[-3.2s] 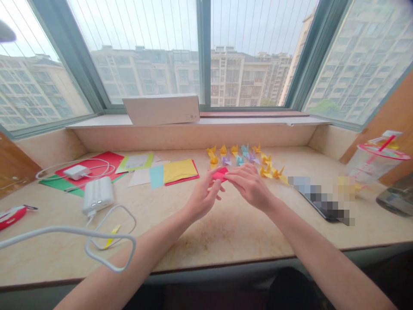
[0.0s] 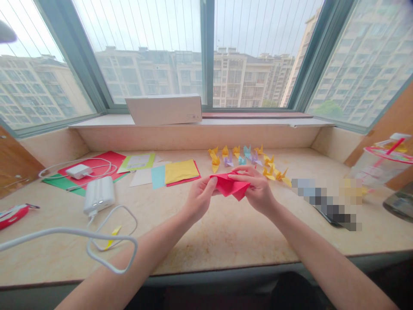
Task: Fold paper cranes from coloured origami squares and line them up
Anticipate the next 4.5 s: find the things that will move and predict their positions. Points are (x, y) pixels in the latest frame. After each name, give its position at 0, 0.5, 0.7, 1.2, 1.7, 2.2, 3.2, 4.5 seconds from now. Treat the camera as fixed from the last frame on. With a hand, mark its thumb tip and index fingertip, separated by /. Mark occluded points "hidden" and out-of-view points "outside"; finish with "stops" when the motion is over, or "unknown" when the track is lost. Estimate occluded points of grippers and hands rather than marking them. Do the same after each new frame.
right hand: (237, 182)/(228, 177) (238, 184)/(226, 178) (238, 184)/(225, 179) (235, 186)/(224, 179) (234, 186)/(225, 179) (235, 186)/(225, 179) (238, 179)/(233, 175) (234, 192)/(227, 187)

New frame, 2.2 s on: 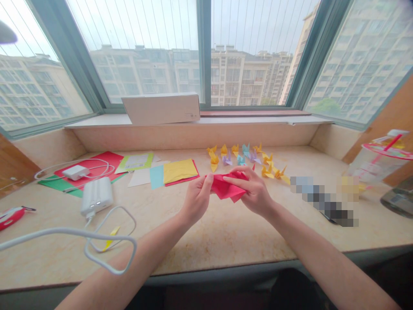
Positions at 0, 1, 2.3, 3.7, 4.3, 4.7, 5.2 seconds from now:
red partly folded origami paper: (228, 186) (228, 181) (223, 182) (233, 171) stops
left hand: (216, 174)/(225, 182) (220, 177)/(221, 174) (220, 180)/(222, 179) (225, 181)/(224, 183) (219, 175)/(213, 174) (221, 175)/(221, 177) (218, 172)/(222, 178)
right hand: (234, 185)/(223, 179) (236, 177)/(232, 174) (233, 191)/(225, 186) (242, 169)/(239, 167) (245, 167)/(243, 162) (243, 169)/(242, 164) (245, 165)/(246, 163)

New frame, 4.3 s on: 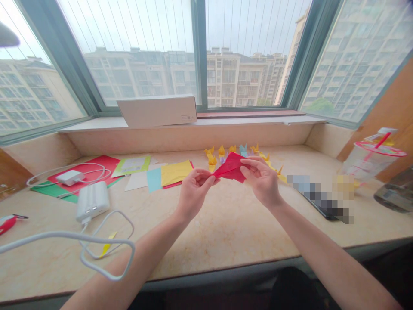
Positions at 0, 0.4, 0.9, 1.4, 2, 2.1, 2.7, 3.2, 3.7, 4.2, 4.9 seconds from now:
red partly folded origami paper: (231, 168) (230, 169) (232, 169) (228, 171) (230, 170) (230, 170) (233, 164) (213, 178) (213, 181) (215, 183) (211, 176)
left hand: (217, 176)/(211, 175) (219, 176)/(219, 178) (216, 174)/(220, 179) (208, 169)/(209, 178) (201, 166)/(207, 176) (205, 168)/(208, 177) (216, 174)/(219, 185) (215, 174)/(220, 176) (215, 176)/(217, 176) (215, 174)/(219, 176) (217, 180)/(206, 166)
right hand: (242, 168)/(241, 162) (241, 170)/(239, 165) (242, 165)/(243, 163) (239, 168)/(237, 159) (242, 166)/(239, 160) (242, 166)/(239, 160) (245, 165)/(243, 162) (225, 196)/(218, 194) (228, 193)/(219, 187) (227, 195)/(220, 192) (230, 189)/(221, 185)

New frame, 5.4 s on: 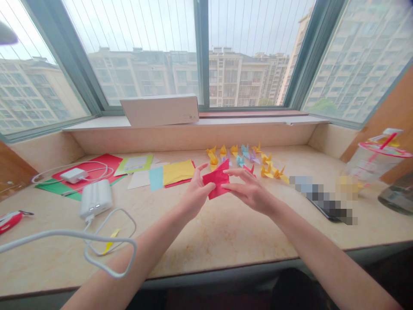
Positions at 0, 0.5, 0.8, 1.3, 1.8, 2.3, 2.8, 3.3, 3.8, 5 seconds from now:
red partly folded origami paper: (217, 179) (224, 172) (225, 171) (226, 168) (230, 169) (230, 169) (231, 169) (231, 169) (228, 182) (226, 184)
left hand: (218, 185)/(209, 164) (222, 179)/(224, 169) (223, 180)/(227, 170) (227, 184)/(228, 186) (231, 187)/(232, 193) (229, 185)/(230, 189) (228, 183)/(230, 190) (225, 181)/(229, 183) (221, 186)/(223, 191) (219, 179)/(222, 183)
right hand: (230, 191)/(221, 188) (230, 181)/(229, 178) (232, 177)/(231, 175) (234, 179)/(236, 174) (234, 175)/(239, 174) (235, 173)/(244, 169) (235, 172)/(243, 154) (231, 175)/(228, 170) (236, 171)/(239, 163) (230, 185)/(227, 183)

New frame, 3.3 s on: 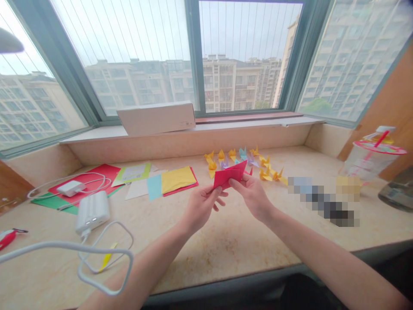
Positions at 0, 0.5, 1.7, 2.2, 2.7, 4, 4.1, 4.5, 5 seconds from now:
red partly folded origami paper: (229, 175) (227, 188) (224, 191) (230, 192) (227, 187) (222, 183) (221, 186) (219, 181) (221, 180)
left hand: (224, 187)/(228, 189) (220, 192)/(222, 197) (218, 185)/(221, 189) (223, 193)/(223, 205) (220, 187)/(221, 200) (224, 187)/(230, 192) (223, 187)/(230, 194) stops
right hand: (229, 181)/(226, 176) (234, 176)/(237, 168) (229, 191)/(226, 189) (229, 191)/(225, 181) (232, 184)/(231, 180) (228, 190)/(223, 190) (227, 193)/(221, 191) (228, 196)/(217, 193) (227, 185)/(226, 187)

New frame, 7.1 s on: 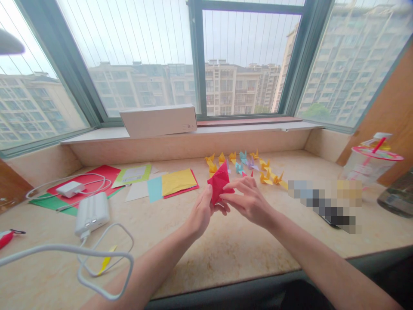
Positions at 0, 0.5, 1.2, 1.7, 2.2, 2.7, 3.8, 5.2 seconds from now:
red partly folded origami paper: (219, 182) (226, 182) (224, 182) (222, 185) (225, 187) (225, 188) (230, 196) (219, 198)
left hand: (215, 185)/(227, 194) (219, 187)/(230, 196) (223, 191)/(230, 182) (231, 197)/(228, 184) (225, 195)/(221, 176) (226, 197)/(224, 179) (228, 195)/(227, 185) (215, 184)/(219, 194)
right hand: (228, 201)/(220, 199) (230, 200)/(220, 198) (227, 199)/(228, 201) (232, 189)/(227, 189) (237, 183)/(237, 182) (231, 191)/(230, 179) (230, 187)/(229, 186) (222, 203)/(216, 188)

